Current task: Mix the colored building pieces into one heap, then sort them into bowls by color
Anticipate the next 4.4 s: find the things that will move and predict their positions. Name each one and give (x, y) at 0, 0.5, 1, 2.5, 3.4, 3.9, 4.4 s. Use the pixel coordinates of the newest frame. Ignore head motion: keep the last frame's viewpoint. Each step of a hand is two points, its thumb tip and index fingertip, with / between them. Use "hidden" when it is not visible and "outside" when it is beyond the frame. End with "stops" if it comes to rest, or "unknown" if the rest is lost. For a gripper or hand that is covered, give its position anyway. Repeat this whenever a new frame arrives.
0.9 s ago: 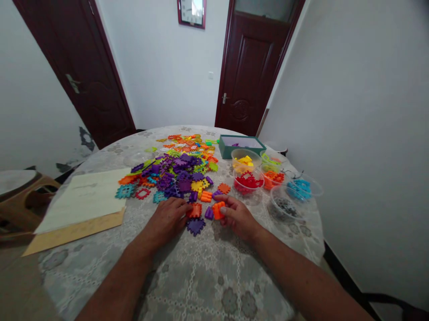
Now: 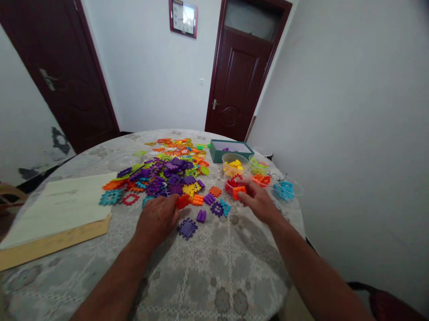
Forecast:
orange ridged block: (239, 192) (259, 178) hidden hidden hidden hidden hidden
flat orange toothed pieces: (183, 202) (183, 204) (194, 210) (240, 179) stops
blue toothed piece: (225, 208) (225, 208) hidden (219, 210) (291, 176) (282, 187) hidden
left hand: (176, 209)/(179, 202) (176, 209)/(179, 197) (183, 216)/(189, 202) (175, 217)/(171, 212) (180, 215)/(180, 209) (179, 219)/(182, 213) (184, 230)/(189, 216)
right hand: (239, 194)/(237, 185) (267, 173)/(265, 167) (205, 217)/(201, 203) (219, 216)/(215, 207) (283, 177)/(287, 172) (272, 185)/(271, 181) (212, 219)/(212, 207)

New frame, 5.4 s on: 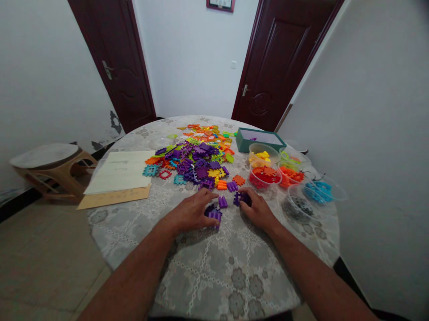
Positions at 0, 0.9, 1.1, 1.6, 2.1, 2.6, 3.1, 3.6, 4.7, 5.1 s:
bunch of purple toothed squares: (213, 215) (224, 205) (224, 204) (226, 204) (225, 204) (226, 204) (227, 203) (226, 202) (224, 206) (224, 206)
left hand: (216, 225)/(221, 200) (220, 211)/(220, 205) (223, 212)/(218, 206) (224, 208)/(218, 203) (224, 208)/(217, 205) (226, 210)/(218, 205) (226, 210)/(219, 206) (223, 209)/(219, 203) (216, 211)/(217, 205) (217, 211)/(219, 204)
right hand: (242, 203)/(238, 193) (231, 216)/(224, 200) (231, 214)/(224, 202) (229, 208)/(225, 206) (227, 208)/(225, 207) (227, 206)/(225, 208) (228, 207)/(224, 208) (228, 208)/(223, 209) (224, 215)/(217, 206) (223, 213)/(218, 204)

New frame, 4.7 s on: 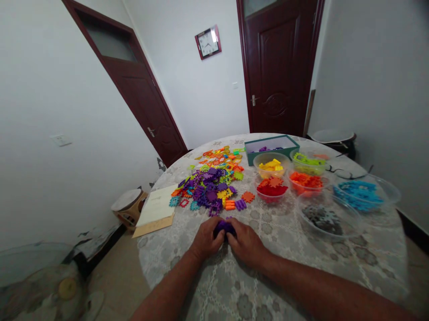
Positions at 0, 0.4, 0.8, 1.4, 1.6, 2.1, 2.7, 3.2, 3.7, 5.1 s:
bunch of purple toothed squares: (225, 228) (224, 227) (226, 229) (231, 229) (231, 229) (250, 204) (262, 142) (254, 148) (246, 154) (246, 154)
purple toothed square: hidden hidden hidden (214, 197) (214, 197) (214, 197) (214, 197) (214, 197) (214, 197) (239, 200)
left hand: (223, 233)/(225, 226) (223, 233)/(226, 226) (224, 235)/(228, 227) (226, 233)/(230, 219) (227, 233)/(231, 219) (222, 228)/(229, 219) (212, 218)/(217, 214) (204, 214)/(208, 209) (211, 224)/(210, 211) (207, 223)/(210, 216)
right hand: (230, 236)/(224, 228) (228, 234)/(223, 226) (228, 235)/(224, 228) (230, 236)/(228, 229) (228, 237)/(226, 228) (246, 204)/(249, 199) (259, 146)/(262, 142) (239, 159)/(238, 157) unknown

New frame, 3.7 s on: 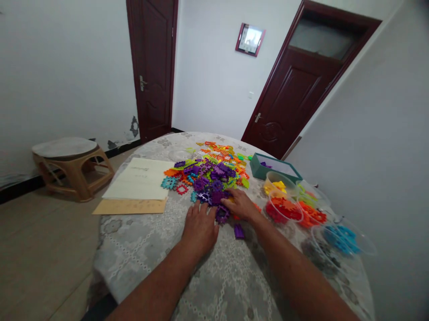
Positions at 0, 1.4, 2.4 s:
purple toothed square: (217, 197) (250, 208) (239, 214)

